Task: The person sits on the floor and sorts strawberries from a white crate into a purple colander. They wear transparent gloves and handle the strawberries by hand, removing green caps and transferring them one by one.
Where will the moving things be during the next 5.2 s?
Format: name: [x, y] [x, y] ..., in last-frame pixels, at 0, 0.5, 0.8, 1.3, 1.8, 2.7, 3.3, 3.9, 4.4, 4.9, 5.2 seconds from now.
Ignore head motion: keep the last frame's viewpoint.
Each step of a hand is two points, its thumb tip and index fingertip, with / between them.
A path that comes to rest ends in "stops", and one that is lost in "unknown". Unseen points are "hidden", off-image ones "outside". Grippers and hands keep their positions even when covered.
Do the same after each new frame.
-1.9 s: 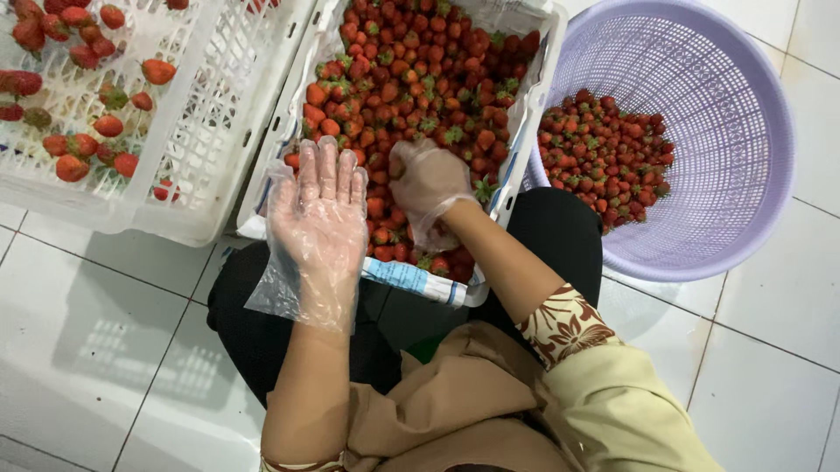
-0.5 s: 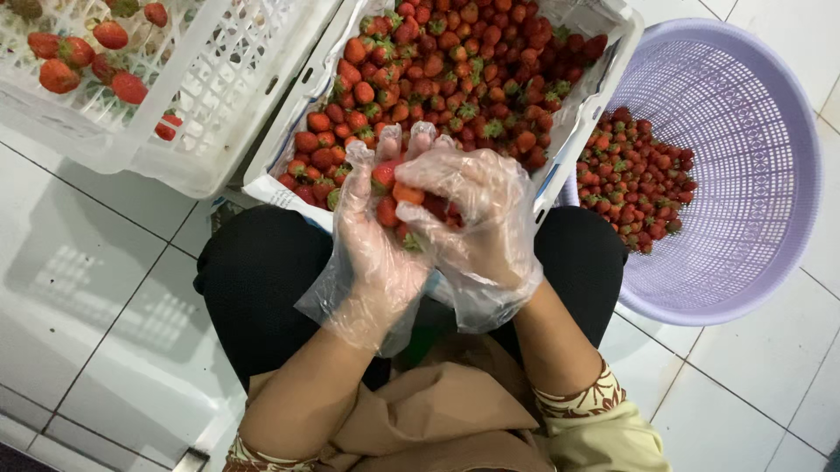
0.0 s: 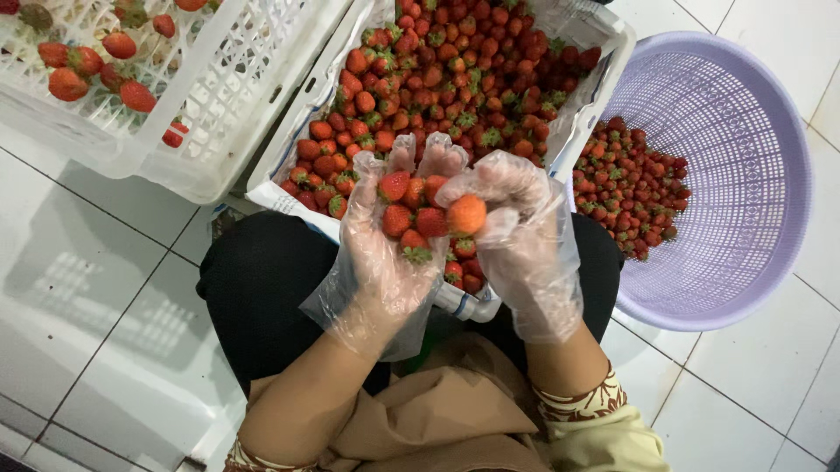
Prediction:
orange-red strawberry: [466, 215] [498, 153] [501, 172] [505, 205] [499, 213] [488, 229] [537, 207] [577, 189] hidden hidden hidden
red strawberry: [436, 190] [431, 181] [433, 177] [490, 149] [463, 205] [471, 198] hidden hidden hidden hidden hidden
red strawberry: [430, 222] [423, 213] [425, 215] [419, 214] [420, 203] [470, 171] hidden hidden hidden hidden hidden
strawberry with green cap: [415, 245] [407, 240] [409, 239] [403, 240] [402, 235] [400, 235] [484, 176] hidden hidden hidden hidden
pair of strawberries: [403, 189] [394, 182] [396, 182] [391, 180] [387, 176] [385, 177] [385, 177] [384, 179] [401, 181] [473, 155] [513, 151]
red strawberry: [396, 220] [389, 215] [389, 214] [384, 214] [383, 211] [380, 211] [382, 211] [382, 214] [397, 216] [407, 215] [404, 219]
left hand: [361, 166]/[402, 147] [353, 163]/[393, 138] [355, 166]/[396, 134] [350, 166]/[391, 131] [345, 168]/[381, 124] [344, 166]/[376, 128] [346, 163]/[375, 134] [343, 162]/[375, 128] [365, 163]/[402, 126] [393, 165]/[420, 125] [392, 164]/[423, 126]
right hand: [489, 227]/[480, 182] [522, 138]/[496, 163] [455, 179]/[456, 174] [513, 135]/[465, 154] [416, 214]/[425, 202] [470, 167]/[456, 176] [456, 183]/[462, 186] [630, 122]/[593, 124] [533, 150]/[533, 119] [487, 141]/[463, 131] [533, 143]/[501, 122]

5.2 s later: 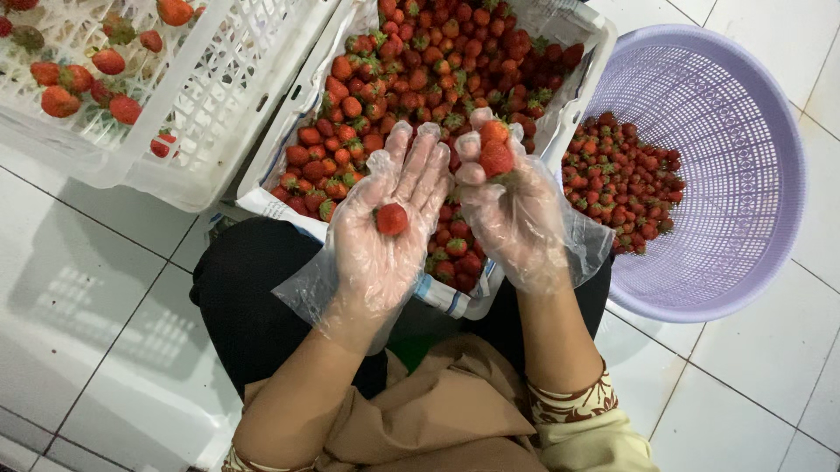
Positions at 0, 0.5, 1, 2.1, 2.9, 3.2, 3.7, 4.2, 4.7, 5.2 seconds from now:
pair of strawberries: [495, 148] [494, 158] [450, 196] hidden hidden hidden hidden hidden hidden hidden
red strawberry: [391, 219] [392, 214] [421, 183] hidden hidden hidden hidden hidden hidden hidden
handful of strawberries: hidden hidden hidden hidden hidden [444, 198] [456, 155] [402, 170] [385, 202] [394, 201]
left hand: [377, 165]/[406, 127] [366, 170]/[400, 131] [382, 167]/[408, 130] [286, 151]/[326, 98] [304, 148]/[336, 95] [306, 146]/[337, 94] [343, 155]/[363, 122] [357, 159]/[388, 141] [353, 163]/[382, 148] [363, 162]/[386, 143]
right hand: [514, 139]/[483, 120] [515, 145]/[484, 132] [461, 161]/[440, 159] [425, 205]/[460, 179] [421, 223]/[453, 189] [416, 230]/[446, 187] [423, 184]/[430, 165] [374, 204]/[383, 191] [405, 219]/[387, 226] [439, 166]/[442, 141]

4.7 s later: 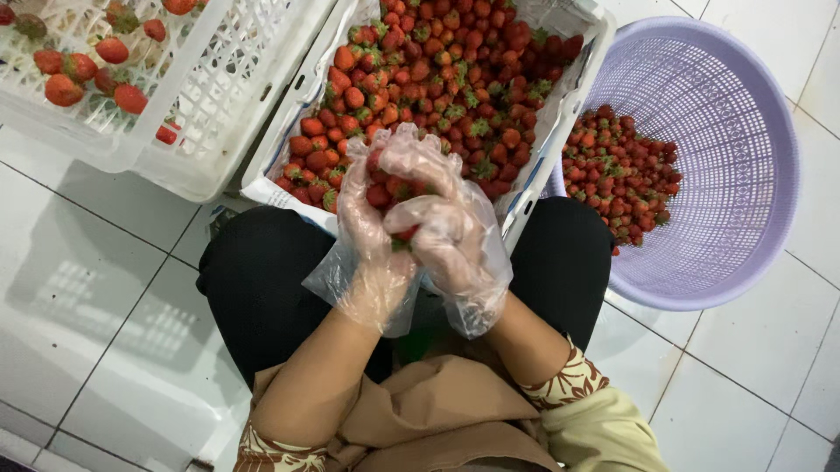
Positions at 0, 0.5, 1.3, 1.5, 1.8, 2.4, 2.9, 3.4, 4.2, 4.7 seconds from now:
handful of strawberries: [391, 197] [400, 196] [408, 206] [404, 205] [400, 200] [377, 195] [384, 197] [387, 199] stops
small red strawberry: hidden hidden [420, 158] [458, 142] [481, 97] hidden hidden hidden hidden hidden
strawberry with long stem: hidden [429, 194] [437, 203] [433, 202] [432, 197] [409, 185] [433, 171] [490, 163] [476, 151] [532, 104]
red strawberry: hidden [403, 187] [418, 189] [412, 192] [407, 188] [380, 183] [399, 184] [415, 190] stops
left hand: [358, 158]/[387, 143] [368, 155]/[392, 137] [382, 152]/[409, 130] [372, 154]/[403, 128] [364, 157]/[395, 126] [331, 153]/[363, 114] [345, 152]/[377, 113] [353, 156]/[379, 116] stops
right hand: [414, 212]/[394, 220] [446, 161]/[449, 135] [428, 155]/[426, 140] [466, 135]/[451, 116] [499, 78]/[486, 76] [433, 141]/[430, 119] [446, 178]/[437, 159] [525, 157]/[485, 132] [460, 175]/[482, 145] [554, 104]/[543, 100]

